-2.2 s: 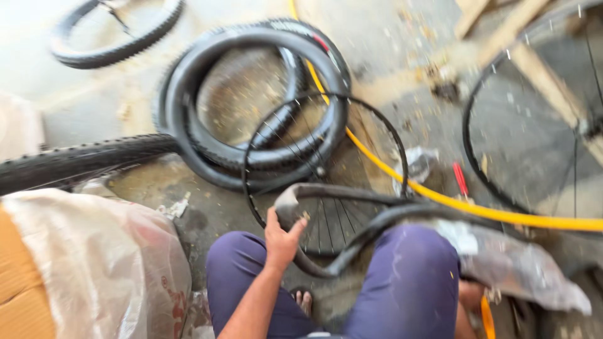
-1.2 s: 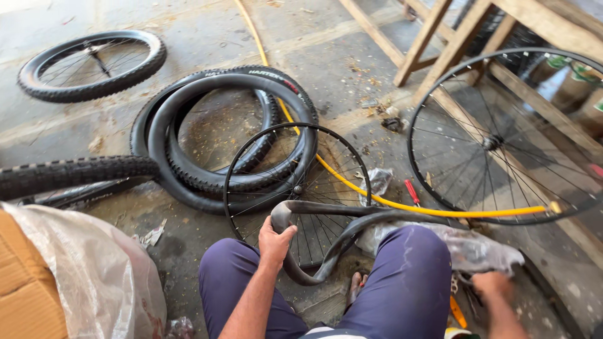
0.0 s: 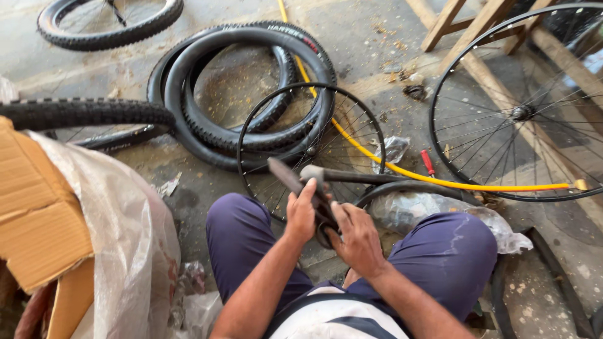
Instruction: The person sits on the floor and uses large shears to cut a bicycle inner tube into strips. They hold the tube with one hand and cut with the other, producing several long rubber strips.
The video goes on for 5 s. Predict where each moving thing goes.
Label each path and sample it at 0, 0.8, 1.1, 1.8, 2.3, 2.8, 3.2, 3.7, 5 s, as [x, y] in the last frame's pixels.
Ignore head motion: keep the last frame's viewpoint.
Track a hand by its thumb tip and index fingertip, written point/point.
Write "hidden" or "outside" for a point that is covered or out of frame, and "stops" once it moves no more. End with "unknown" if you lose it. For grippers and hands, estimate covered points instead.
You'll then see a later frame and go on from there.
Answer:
grey-black rubber inner tube: [367, 178] [332, 150] [335, 151] [329, 156] [324, 161] [326, 160] [330, 162] [333, 163] [346, 165]
large metal shears: [311, 200] [346, 190] [326, 202] [323, 193] [317, 204] [317, 200] [319, 202] [323, 207] [340, 191]
small valve stem with rubber base: hidden hidden hidden hidden [290, 193] [299, 198] [303, 200] [304, 204] hidden
left hand: [312, 184]/[316, 183] [299, 157]/[291, 142] [297, 165]/[298, 154] [283, 180]/[290, 175] [289, 182]/[283, 181] [299, 188]/[295, 187] [303, 190]/[299, 190] [307, 196]/[303, 195] [308, 201]/[307, 183]
right hand: [329, 230]/[338, 202] [346, 212]/[333, 215] [332, 220]/[317, 219] [329, 213]/[315, 204] [322, 226]/[311, 213] [325, 225]/[311, 208] [325, 230]/[322, 217] [330, 235]/[321, 219] [339, 217]/[333, 209]

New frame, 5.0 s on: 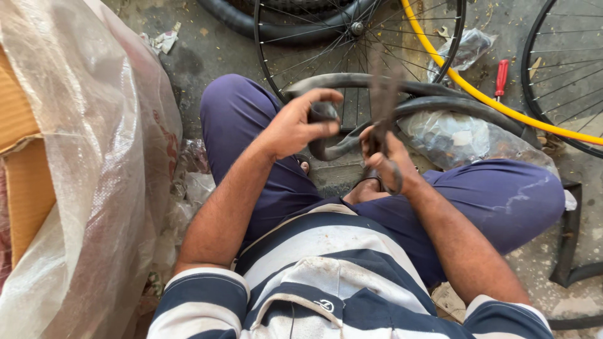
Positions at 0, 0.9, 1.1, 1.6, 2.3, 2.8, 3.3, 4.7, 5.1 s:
grey-black rubber inner tube: [405, 88] [390, 81] [399, 84] [388, 86] [380, 88] [375, 83] stops
large metal shears: [382, 122] [359, 139] [361, 139] [360, 143] [304, 150] [304, 141] [312, 142] [321, 144] [365, 123]
small valve stem with rubber base: hidden hidden hidden [278, 55] [287, 76] [294, 103] [301, 116] [313, 138] [210, 92]
left hand: [336, 129]/[341, 101] [274, 102]/[281, 76] [272, 106]/[279, 96] [274, 62]/[277, 49] [283, 83]/[278, 69] [294, 111]/[289, 99] [300, 121]/[297, 110] [310, 145]/[314, 135] [208, 96]/[202, 86]
right hand: [371, 160]/[364, 140] [355, 171]/[342, 156] [356, 169]/[343, 156] [366, 175]/[337, 163] [339, 171]/[286, 176] [319, 171]/[289, 160] [321, 171]/[301, 160] [332, 167]/[311, 169] [361, 156]/[341, 142]

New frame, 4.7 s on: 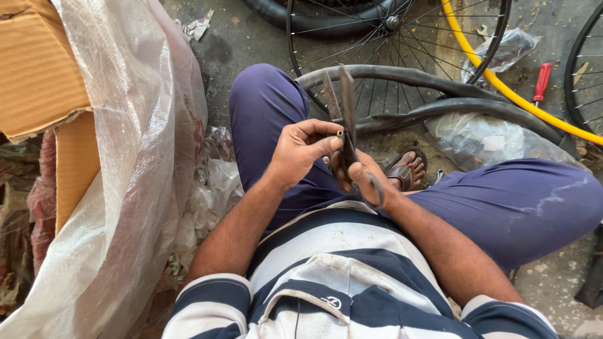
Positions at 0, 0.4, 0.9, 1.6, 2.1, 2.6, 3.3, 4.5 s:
grey-black rubber inner tube: [419, 79] [419, 79] [419, 79] [436, 80] [471, 13] outside [347, 75] [319, 4]
large metal shears: [348, 141] [395, 123] [420, 106] [322, 149] [426, 114] outside [450, 95] [390, 159]
small valve stem with rubber base: [339, 135] [242, 82] hidden hidden hidden hidden hidden hidden
left hand: [336, 142]/[340, 132] [239, 86]/[234, 76] [251, 136]/[250, 135] [325, 37]/[313, 13] outside outside [371, 95]/[377, 92] [328, 8]/[353, 5]
right hand: [358, 166]/[334, 166] [390, 157]/[368, 140] [381, 138]/[390, 126] [314, 160]/[317, 138] [374, 141]/[393, 125] outside [397, 128]/[413, 118] [400, 197]/[379, 174]

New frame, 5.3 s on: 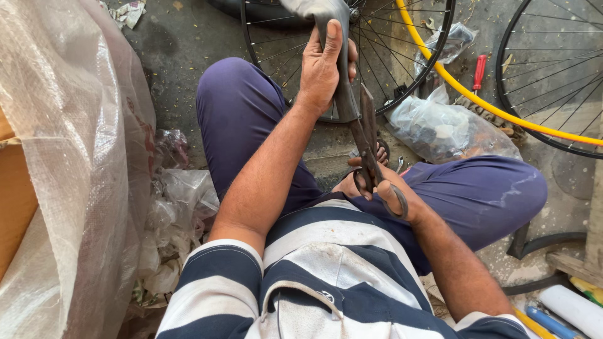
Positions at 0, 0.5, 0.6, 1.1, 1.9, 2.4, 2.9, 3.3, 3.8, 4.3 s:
grey-black rubber inner tube: [337, 24] [335, 22] [333, 21] [344, 32] [348, 66] [320, 42] [328, 46] [336, 55] [343, 74] [326, 47]
large metal shears: [367, 155] [362, 147] [360, 146] [362, 146] [364, 146] [357, 158] [356, 150] [358, 140] [359, 139] [351, 145]
left hand: [332, 31]/[347, 32] [337, 35]/[350, 31] [337, 37]/[349, 31] [347, 51]/[358, 52] [325, 55]/[359, 66] [329, 41]/[345, 31] [327, 52]/[348, 41] [335, 61]/[358, 54] [323, 55]/[356, 59] [321, 48]/[349, 50]
right hand: [386, 184]/[352, 161] [375, 178]/[346, 156] [372, 176]/[344, 160] [369, 179]/[346, 171] [359, 174]/[352, 172] [357, 187]/[349, 183] [353, 180]/[346, 187] [353, 168]/[351, 180] [348, 168]/[354, 167] [354, 179]/[345, 180]

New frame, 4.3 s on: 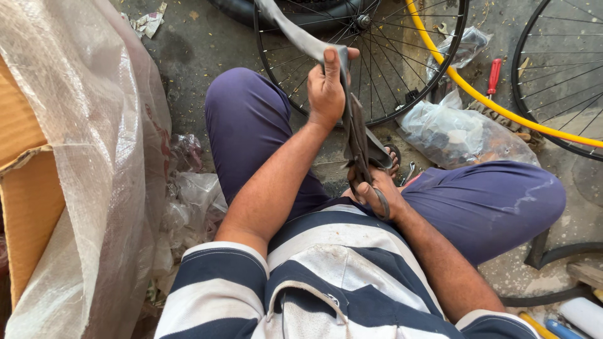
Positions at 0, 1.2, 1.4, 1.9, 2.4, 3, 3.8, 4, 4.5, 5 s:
grey-black rubber inner tube: [334, 55] [358, 82] [344, 88] [340, 65] [358, 84] [339, 72] [353, 80] [353, 85] [341, 71] [350, 84]
large metal shears: [359, 151] [371, 140] [364, 153] [363, 156] [371, 147] [356, 153] [366, 148] [371, 142] [357, 151] [366, 142]
left hand: [329, 56]/[357, 57] [357, 89]/[377, 82] [324, 58]/[350, 62] [343, 65]/[349, 54] [354, 86]/[368, 85] [346, 58]/[352, 59] [351, 81]/[368, 87] [360, 94]/[368, 107] [345, 61]/[352, 69] [354, 87]/[362, 99]
right hand: [362, 185]/[354, 186] [362, 167]/[362, 168] [356, 175]/[360, 172] [362, 184]/[354, 183] [370, 174]/[358, 181] [348, 176]/[352, 180] [360, 171]/[356, 180] [370, 163]/[354, 174] [352, 172]/[350, 184] [367, 164]/[351, 175]

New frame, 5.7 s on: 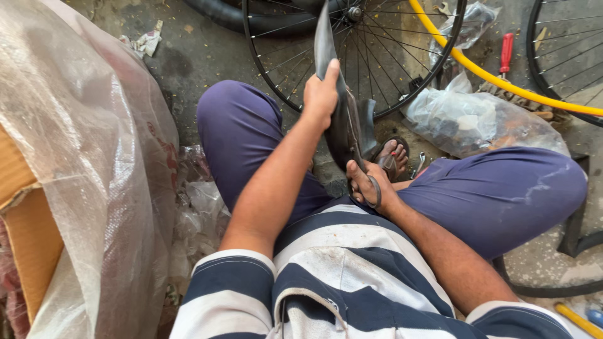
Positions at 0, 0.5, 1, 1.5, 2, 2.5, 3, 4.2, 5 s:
grey-black rubber inner tube: [337, 85] [338, 94] [351, 96] [352, 93] [358, 89] [349, 87] [350, 89] [360, 99] [380, 96]
large metal shears: [354, 146] [353, 146] [367, 140] [371, 138] [368, 141] [363, 147] [364, 147] [407, 130] [410, 126]
left hand: [332, 59]/[336, 77] [333, 65]/[326, 75] [345, 80]/[344, 90] [350, 97]/[352, 108] [354, 98]/[348, 107] [337, 61]/[356, 80] [339, 83]/[359, 94] [339, 69]/[352, 58] [389, 78]/[392, 49]
right hand: [352, 162]/[349, 181] [352, 161]/[346, 181] [378, 153]/[352, 172] [378, 147]/[354, 170] [369, 153]/[356, 174] [365, 165]/[353, 180] [363, 164]/[356, 179] [369, 149]/[384, 142] [372, 154]/[380, 140]

